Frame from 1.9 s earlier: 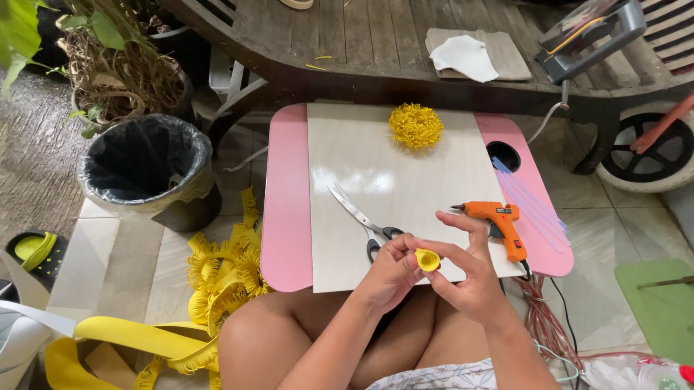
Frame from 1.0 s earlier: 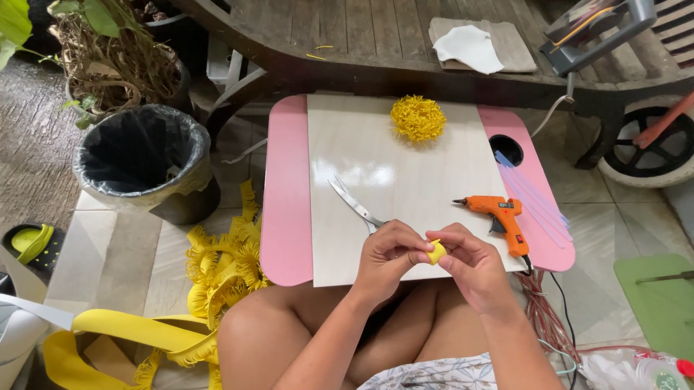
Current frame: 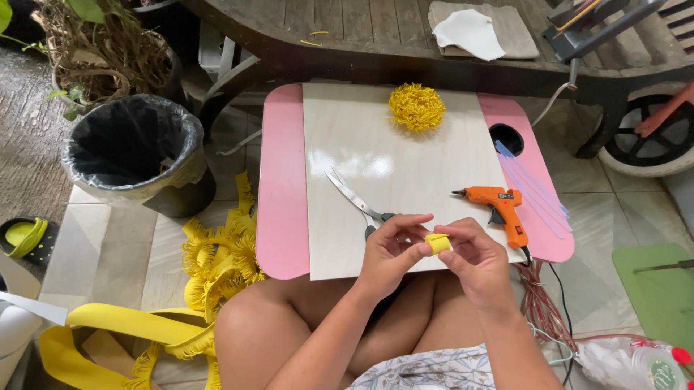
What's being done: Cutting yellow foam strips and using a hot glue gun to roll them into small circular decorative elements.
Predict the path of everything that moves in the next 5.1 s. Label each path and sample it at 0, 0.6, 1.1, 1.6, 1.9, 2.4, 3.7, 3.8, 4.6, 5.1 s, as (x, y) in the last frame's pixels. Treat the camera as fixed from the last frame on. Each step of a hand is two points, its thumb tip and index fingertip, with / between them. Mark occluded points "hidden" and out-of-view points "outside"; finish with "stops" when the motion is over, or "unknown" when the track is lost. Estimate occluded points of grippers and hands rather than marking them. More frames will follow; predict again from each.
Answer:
small yellow foam roll: (438, 244) (432, 244) (436, 246) (437, 245) (439, 250) (417, 230) stops
orange hot glue gun: (500, 205) (500, 205) (500, 205) (500, 205) (500, 205) (502, 205) (490, 253) (493, 250) (485, 252) (471, 260)
left hand: (432, 246)/(430, 223) (437, 252)/(433, 233) (439, 253)/(435, 244) (439, 254)/(433, 245) (439, 254)/(432, 245) (415, 228)/(406, 228) stops
right hand: (439, 254)/(440, 229) (438, 251)/(441, 235) (448, 243)/(445, 242) (447, 242)/(444, 242) (450, 241)/(445, 243) (501, 231)/(521, 226) (482, 268)/(483, 258) (486, 264)/(484, 256) (476, 266)/(486, 251) (466, 270)/(480, 243)

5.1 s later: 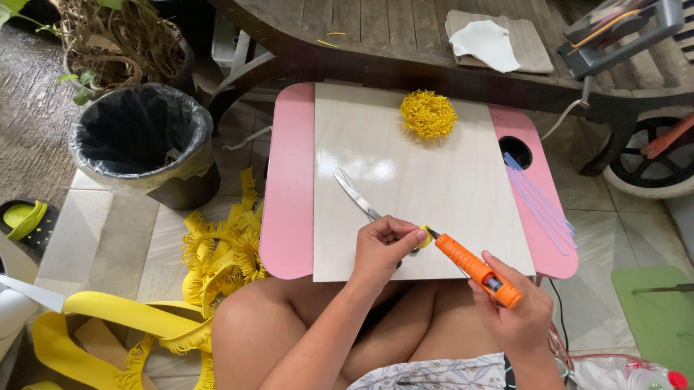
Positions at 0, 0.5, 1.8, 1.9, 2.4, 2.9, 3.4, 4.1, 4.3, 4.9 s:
small yellow foam roll: (424, 236) (424, 236) (424, 238) (422, 236) (423, 237) (422, 234) (421, 231) (447, 250) stops
orange hot glue gun: (480, 273) (477, 279) (477, 278) (477, 279) (477, 279) (475, 279) (544, 255) (504, 254) (495, 258) (487, 261)
left hand: (420, 236)/(414, 235) (420, 236)/(413, 237) (421, 237)/(414, 237) (419, 236)/(413, 236) (419, 234)/(414, 236) (418, 234)/(412, 235) (416, 235)/(411, 217) (435, 249)/(425, 246) (435, 251)/(419, 250) (437, 254)/(416, 253)
right hand: (473, 282)/(489, 256) (472, 283)/(488, 257) (472, 286)/(489, 259) (471, 287)/(489, 260) (471, 286)/(485, 259) (472, 290)/(484, 260) (535, 271)/(527, 267) (492, 277)/(482, 244) (482, 280)/(477, 259) (479, 283)/(483, 267)

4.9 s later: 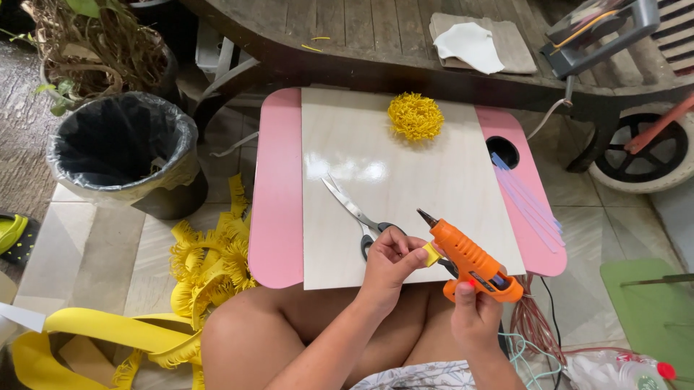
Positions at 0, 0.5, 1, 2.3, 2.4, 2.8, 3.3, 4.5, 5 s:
small yellow foam roll: (430, 253) (429, 256) (424, 256) (426, 256) (426, 256) (426, 256) (427, 261) (347, 206) (348, 206)
orange hot glue gun: (472, 261) (472, 261) (468, 260) (469, 255) (469, 254) (471, 254) (484, 261) (509, 219) (493, 219)
left hand: (422, 256)/(403, 255) (421, 257)/(403, 252) (418, 259)/(400, 248) (420, 258)/(402, 250) (420, 258)/(402, 250) (419, 259)/(403, 250) (421, 259)/(429, 246) (335, 206)/(337, 199) (334, 207)/(336, 198)
right hand: (465, 284)/(469, 267) (465, 284)/(464, 257) (461, 282)/(459, 255) (462, 277)/(448, 249) (463, 278)/(447, 249) (465, 280)/(455, 252) (480, 284)/(473, 255) (504, 231)/(519, 236) (491, 230)/(509, 236)

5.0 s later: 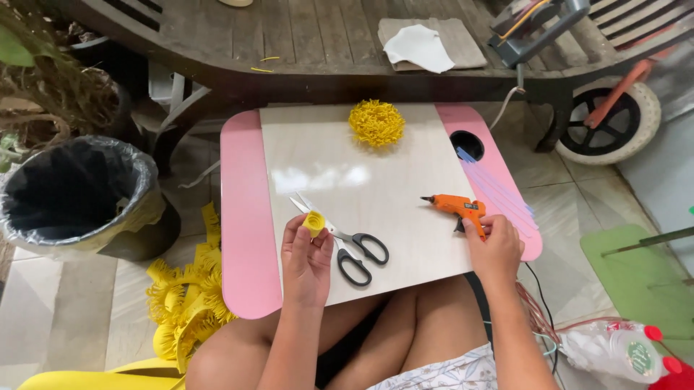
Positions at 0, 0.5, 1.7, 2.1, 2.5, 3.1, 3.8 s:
black-handled scissors: (337, 234) (334, 229) (392, 246) (390, 251) (384, 255) (387, 249) (381, 251)
left hand: (299, 227)/(302, 216) (320, 228)/(314, 209) (300, 238)/(290, 216) (298, 236)/(298, 213) (323, 245)/(313, 222) (301, 230)/(310, 220) (327, 238)/(313, 219)
right hand: (463, 222)/(482, 225) (359, 248)/(357, 231) (383, 285)/(382, 247) (379, 292)/(382, 253) (373, 292)/(369, 253) (374, 290)/(374, 253) (368, 300)/(378, 259)

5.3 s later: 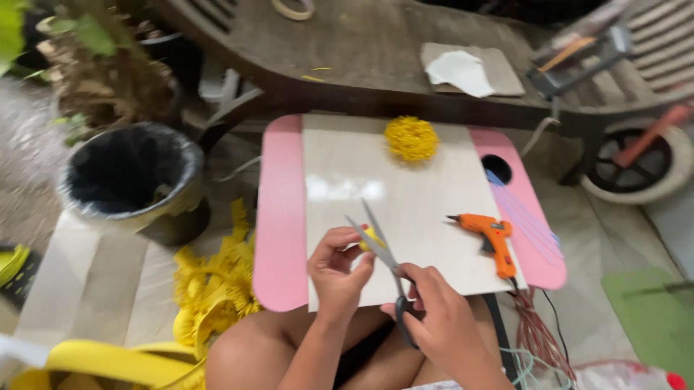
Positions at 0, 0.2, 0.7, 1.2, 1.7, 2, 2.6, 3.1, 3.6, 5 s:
small yellow foam roll: (370, 239) (371, 243) (371, 243) (379, 257) (391, 278) (394, 282) (390, 272) (387, 268) (388, 262) (386, 257)
black-handled scissors: (393, 266) (394, 269) (399, 270) (411, 277) (422, 297) (423, 299) (425, 295) (427, 293) stops
left hand: (373, 257)/(360, 240) (373, 257)/(361, 240) (377, 258)/(358, 237) (365, 254)/(372, 244) (377, 277)/(384, 270) (383, 278)/(392, 271) (384, 275)/(380, 272) (381, 278)/(375, 265) (386, 273)/(376, 258) (390, 271)/(375, 260)
right hand: (386, 309)/(398, 271) (387, 308)/(401, 271) (391, 308)/(405, 273) (417, 315)/(418, 272) (421, 319)/(431, 277) (421, 327)/(428, 282) (425, 322)/(432, 281) (428, 321)/(432, 282) (431, 316)/(432, 279) (433, 317)/(438, 283)

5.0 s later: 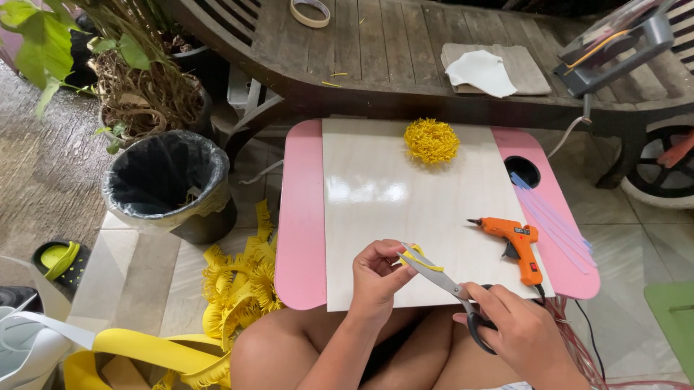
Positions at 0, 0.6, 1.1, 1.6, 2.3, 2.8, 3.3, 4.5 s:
black-handled scissors: (457, 290) (458, 290) (456, 293) (456, 288) (453, 291) (454, 292) (454, 292) (479, 280)
left hand: (415, 270)/(400, 258) (415, 268)/(399, 257) (415, 270)/(398, 261) (423, 277)/(410, 264) (419, 273)/(399, 267) (417, 270)/(398, 268) (417, 270)/(399, 269) (400, 258)/(408, 244)

